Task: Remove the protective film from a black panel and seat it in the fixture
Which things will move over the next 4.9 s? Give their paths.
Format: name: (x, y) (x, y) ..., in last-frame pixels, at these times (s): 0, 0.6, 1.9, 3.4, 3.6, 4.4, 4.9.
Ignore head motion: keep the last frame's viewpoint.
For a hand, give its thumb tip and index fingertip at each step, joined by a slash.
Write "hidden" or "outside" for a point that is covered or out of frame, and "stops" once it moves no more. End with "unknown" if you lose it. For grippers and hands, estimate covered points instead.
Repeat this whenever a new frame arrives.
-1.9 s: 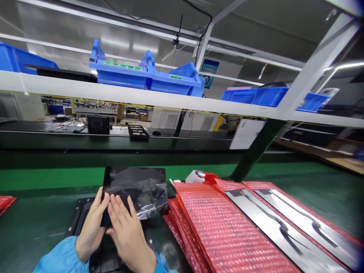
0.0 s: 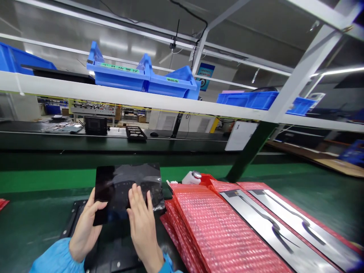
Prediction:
black glossy panel with protective film: (128, 193) (127, 192) (135, 197) (141, 201) (141, 203) (138, 206) (138, 207)
left hand: (108, 200)/(102, 180) (108, 199)/(102, 180) (113, 206)/(107, 187) (123, 210)/(126, 203) (120, 207)/(122, 216) (124, 208)/(126, 201) (111, 200)/(119, 209)
right hand: (135, 206)/(134, 188) (148, 198)/(149, 181) (115, 227)/(117, 197) (157, 200)/(170, 191) (157, 200)/(170, 190) (155, 200)/(165, 190) (155, 199)/(165, 188)

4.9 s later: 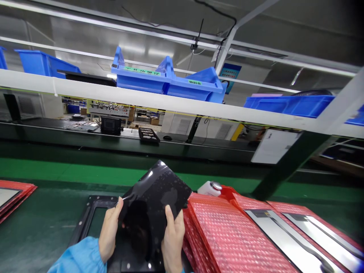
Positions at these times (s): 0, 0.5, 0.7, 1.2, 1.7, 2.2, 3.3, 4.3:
left hand: (123, 199)/(131, 209) (135, 209)/(123, 197) (131, 204)/(123, 204) (115, 192)/(123, 195) (120, 193)/(121, 201) (137, 208)/(128, 204) (129, 202)/(129, 196) (138, 213)/(127, 198)
right hand: (169, 205)/(180, 195) (169, 206)/(179, 196) (168, 206)/(178, 195) (171, 205)/(183, 196) (174, 205)/(187, 196) (169, 207)/(178, 195) (169, 205)/(178, 195) (164, 206)/(170, 195)

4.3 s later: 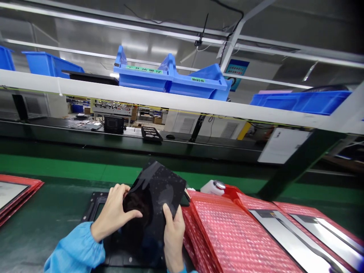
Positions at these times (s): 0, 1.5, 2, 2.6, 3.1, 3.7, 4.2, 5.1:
black glossy panel with protective film: (150, 214) (143, 217) (141, 218) (140, 219) stops
left hand: (140, 210)/(130, 195) (132, 193)/(128, 187) (125, 185)/(126, 193) (133, 190)/(125, 195) (138, 198)/(131, 179) (121, 176)/(122, 187) (122, 176)/(123, 183) (136, 181)/(129, 179)
right hand: (166, 203)/(173, 193) (161, 205)/(166, 193) (159, 206)/(166, 194) (158, 207)/(163, 194) (155, 207)/(159, 194) stops

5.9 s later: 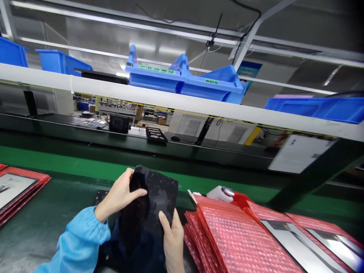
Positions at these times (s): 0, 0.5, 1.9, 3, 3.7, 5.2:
black glossy panel with protective film: (143, 220) (143, 220) (141, 220) (136, 222) (136, 225) (145, 210)
left hand: (145, 190)/(139, 177) (133, 172)/(132, 180) (139, 176)/(137, 175) (127, 167)/(132, 173) (126, 165)/(126, 178) (146, 187)/(144, 184)
right hand: (160, 210)/(164, 197) (161, 210)/(165, 198) (160, 211)/(163, 196) (154, 214)/(156, 199) (153, 215)/(155, 200) (179, 173)/(176, 179)

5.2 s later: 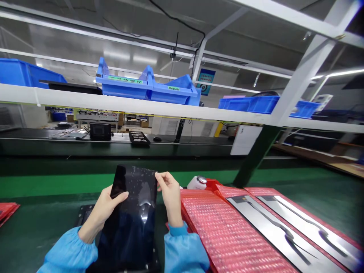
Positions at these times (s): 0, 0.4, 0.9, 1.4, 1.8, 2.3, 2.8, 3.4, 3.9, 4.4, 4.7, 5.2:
black glossy panel with protective film: (130, 215) (130, 214) (127, 208) (127, 205) (124, 204) (123, 204) (121, 199) (126, 201) (125, 199) (117, 193) (113, 189) (120, 204)
left hand: (128, 192)/(127, 189) (129, 191)/(129, 189) (127, 188)/(126, 182) (126, 188)/(125, 183) (125, 187)/(124, 185) (116, 180)/(117, 180) (110, 177)/(111, 171) (116, 180)/(116, 174) (114, 180)/(114, 176) (104, 175)/(102, 169) (96, 172)/(93, 166) (104, 174)/(102, 169)
right hand: (157, 172)/(157, 178) (156, 173)/(158, 181) (145, 179)/(150, 189) (146, 179)/(150, 188) (142, 186)/(146, 195) (111, 234)/(108, 210) (137, 196)/(139, 177) (137, 198)/(148, 176) (124, 212)/(137, 184) (121, 216)/(134, 188) (129, 211)/(143, 187) (148, 196)/(146, 200)

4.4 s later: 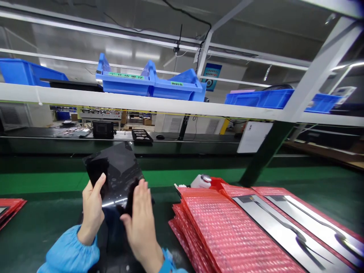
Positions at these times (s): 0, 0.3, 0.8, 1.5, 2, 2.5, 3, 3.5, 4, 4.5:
black glossy panel with protective film: (118, 191) (114, 187) (122, 202) (135, 214) (143, 220) (145, 221) (145, 222) (147, 225) (149, 227) (150, 228)
left hand: (105, 173)/(104, 167) (98, 170)/(95, 164) (105, 172)/(104, 167) (128, 185)/(129, 178) (136, 194)/(136, 183) (137, 194)/(138, 185) (139, 198)/(141, 189) (140, 199)/(142, 191) (142, 200)/(145, 196) (144, 203)/(145, 200)
right hand: (122, 214)/(136, 186) (131, 209)/(145, 185) (150, 194)/(148, 198) (142, 197)/(155, 184) (159, 188)/(163, 190) (160, 188)/(164, 188) (161, 187)/(167, 190) (165, 186)/(169, 191) (165, 186)/(171, 189) unknown

